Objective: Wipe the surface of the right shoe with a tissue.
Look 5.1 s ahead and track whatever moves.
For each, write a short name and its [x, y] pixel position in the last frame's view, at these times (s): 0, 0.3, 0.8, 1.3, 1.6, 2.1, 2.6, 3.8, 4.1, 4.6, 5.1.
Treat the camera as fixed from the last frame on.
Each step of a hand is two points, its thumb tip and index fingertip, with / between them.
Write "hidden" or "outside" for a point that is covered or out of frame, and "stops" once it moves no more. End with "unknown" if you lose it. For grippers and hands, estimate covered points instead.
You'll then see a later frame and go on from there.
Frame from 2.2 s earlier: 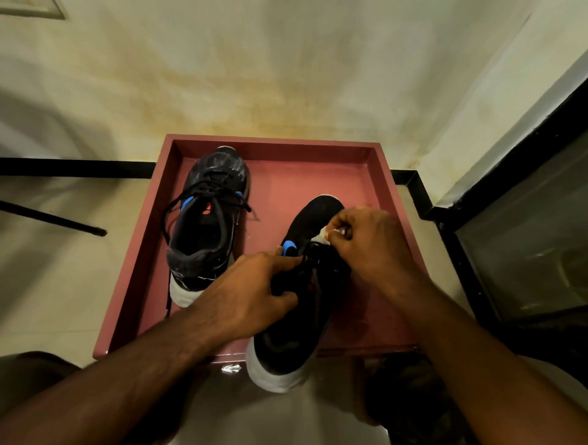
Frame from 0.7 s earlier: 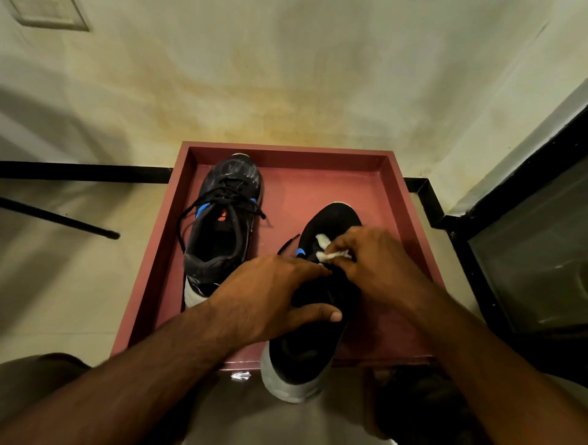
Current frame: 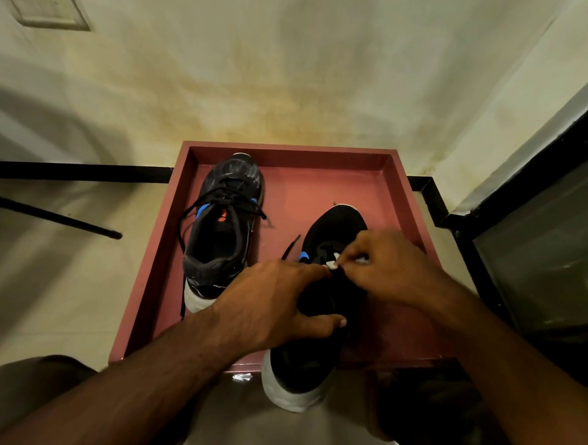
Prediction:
black sneaker with blue logo: [318, 303] [320, 303] [320, 303] [321, 304] [322, 302] [329, 304] [324, 306] [342, 277] [332, 280] [322, 285] [326, 280]
crumpled white tissue: [334, 262] [332, 252] [335, 264] [358, 276] [350, 235] [351, 253] [353, 266] [364, 231] [368, 222] [351, 277] [332, 347]
left hand: [346, 319]/[337, 266] [346, 318]/[336, 269] [347, 320]/[338, 269] [348, 320]/[338, 263] [349, 314]/[338, 263] [356, 308]/[337, 267] [341, 302]/[335, 265] [335, 291]/[345, 237] [335, 287]/[344, 238] [326, 275]/[335, 237] [318, 269]/[336, 238]
right hand: [344, 261]/[329, 259] [349, 269]/[322, 250] [363, 266]/[334, 264] [365, 265]/[349, 266] [357, 276]/[338, 251] [357, 262]/[347, 251] [349, 266]/[350, 265] [364, 232]/[342, 242] [373, 213]/[366, 216] [336, 277]/[330, 271] [326, 354]/[332, 352]

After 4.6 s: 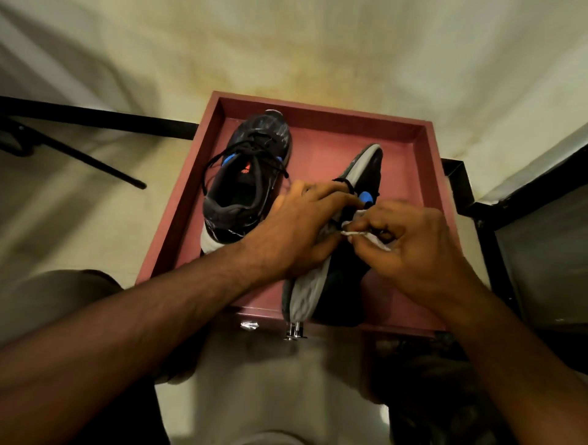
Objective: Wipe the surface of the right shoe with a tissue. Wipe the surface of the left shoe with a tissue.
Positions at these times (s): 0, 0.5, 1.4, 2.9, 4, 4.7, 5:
black sneaker with blue logo: [338, 240] [342, 237] [337, 218] [379, 179] stops
black sneaker with blue logo: [244, 179] [244, 179] [244, 179] [267, 192] [288, 216] [304, 222] [296, 222]
crumpled white tissue: [367, 237] [340, 297] [362, 272] [300, 203] [285, 250] [319, 221] [315, 212]
left hand: [343, 234]/[356, 199] [335, 227]/[358, 199] [319, 208]/[337, 180] [284, 178]/[270, 164] [288, 202]/[289, 195] [307, 213]/[307, 204] [290, 205]/[288, 202]
right hand: [353, 235]/[347, 229] [335, 303]/[340, 302] [342, 249]/[346, 257] [306, 214]/[305, 201] [301, 251]/[294, 242] [330, 213]/[323, 205] [324, 215]/[318, 211]

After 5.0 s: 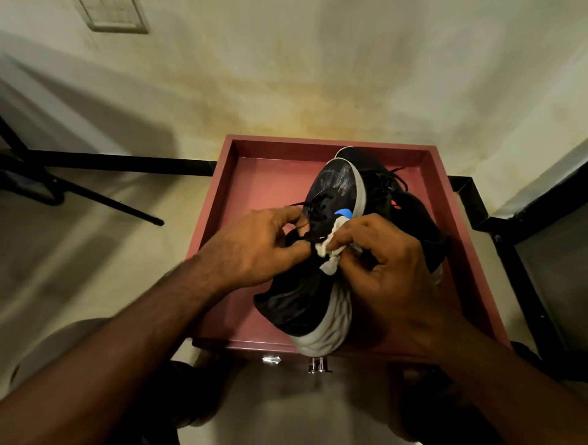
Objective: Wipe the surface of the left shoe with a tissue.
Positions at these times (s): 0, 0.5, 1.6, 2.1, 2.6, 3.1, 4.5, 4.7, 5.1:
black sneaker with blue logo: [315, 257] [303, 255] [305, 249] [305, 244] [296, 250] [292, 250] [301, 278] stops
crumpled white tissue: [333, 246] [321, 239] [249, 323] [255, 336] [281, 265] [307, 251] [362, 267] [375, 279] [365, 292]
left hand: [308, 241]/[306, 238] [305, 230]/[284, 234] [315, 235]/[287, 229] [314, 234]/[291, 228] [297, 223]/[281, 238] [311, 241]/[283, 225] [326, 322]/[350, 246] [325, 299]/[332, 248] [342, 299]/[343, 245]
right hand: [342, 248]/[335, 245] [329, 250]/[324, 239] [270, 338]/[262, 334] [284, 325]/[280, 323] [308, 279]/[297, 260] [327, 254]/[325, 241] [367, 252]/[357, 243] [372, 265]/[372, 258] [364, 286]/[353, 277]

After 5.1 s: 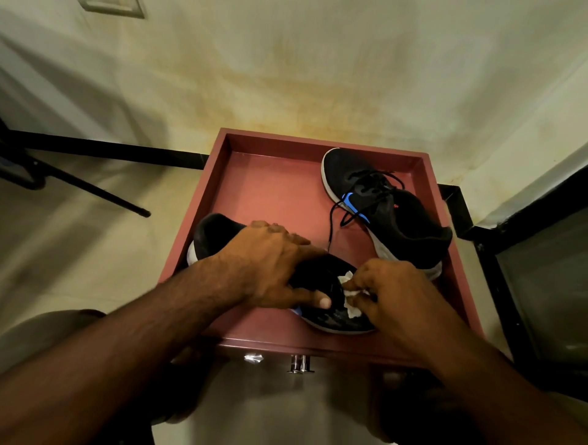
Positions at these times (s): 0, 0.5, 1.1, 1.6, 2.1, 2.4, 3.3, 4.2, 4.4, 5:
crumpled white tissue: [351, 294] [360, 283] [330, 308] [355, 274] [333, 291] [358, 271] [349, 286] [346, 271] [363, 256] [347, 285]
left hand: [329, 299]/[332, 246] [329, 287]/[334, 233] [325, 277]/[328, 230] [321, 272]/[320, 231] [316, 274]/[321, 233] [319, 275]/[320, 234] [317, 278]/[316, 237] [321, 284]/[314, 241] [323, 281]/[317, 240] [323, 282]/[317, 236]
right hand: [350, 287]/[340, 278] [359, 279]/[356, 284] [326, 296]/[329, 297] [354, 268]/[358, 278] [332, 281]/[333, 285] [362, 263]/[362, 267] [355, 283]/[344, 282] [346, 273]/[353, 281] [363, 261]/[370, 267] [347, 289]/[358, 295]

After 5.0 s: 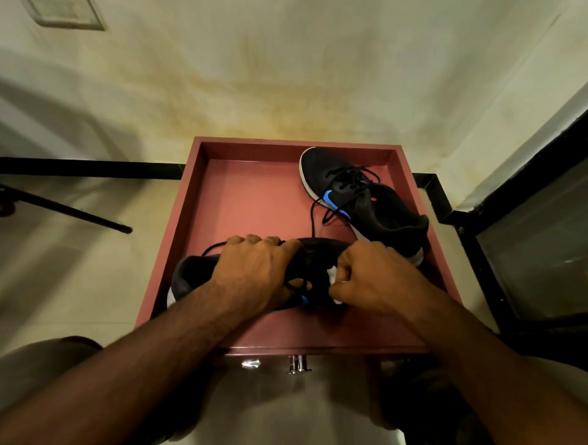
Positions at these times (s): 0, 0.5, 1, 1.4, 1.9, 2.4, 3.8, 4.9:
crumpled white tissue: [334, 280] [346, 250] [315, 283] [306, 296] [333, 237] [340, 244] [362, 216] [315, 223]
left hand: [311, 280]/[301, 236] [311, 281]/[289, 239] [309, 279]/[291, 239] [289, 281]/[269, 248] [310, 286]/[276, 246] [303, 278]/[278, 239] stops
right hand: [334, 284]/[345, 289] [344, 251]/[351, 257] [312, 288]/[319, 288] [308, 295]/[313, 292] [342, 242]/[354, 239] [341, 253]/[358, 251] [359, 220]/[364, 215] [316, 231]/[319, 234]

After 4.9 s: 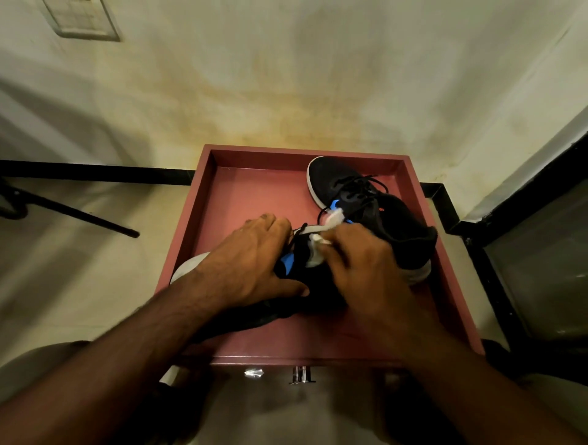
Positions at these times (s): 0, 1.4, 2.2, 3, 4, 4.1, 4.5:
crumpled white tissue: [323, 234] [341, 235] [328, 256] [313, 246] [310, 257] [313, 247] [324, 255]
left hand: [309, 289]/[284, 250] [309, 283]/[283, 249] [299, 293]/[276, 243] [297, 288]/[279, 239] stops
right hand: [324, 243]/[327, 245] [328, 251]/[323, 250] [331, 261]/[333, 257] [319, 291]/[307, 261] [311, 276]/[303, 269] [305, 282]/[295, 277] [324, 262]/[325, 255]

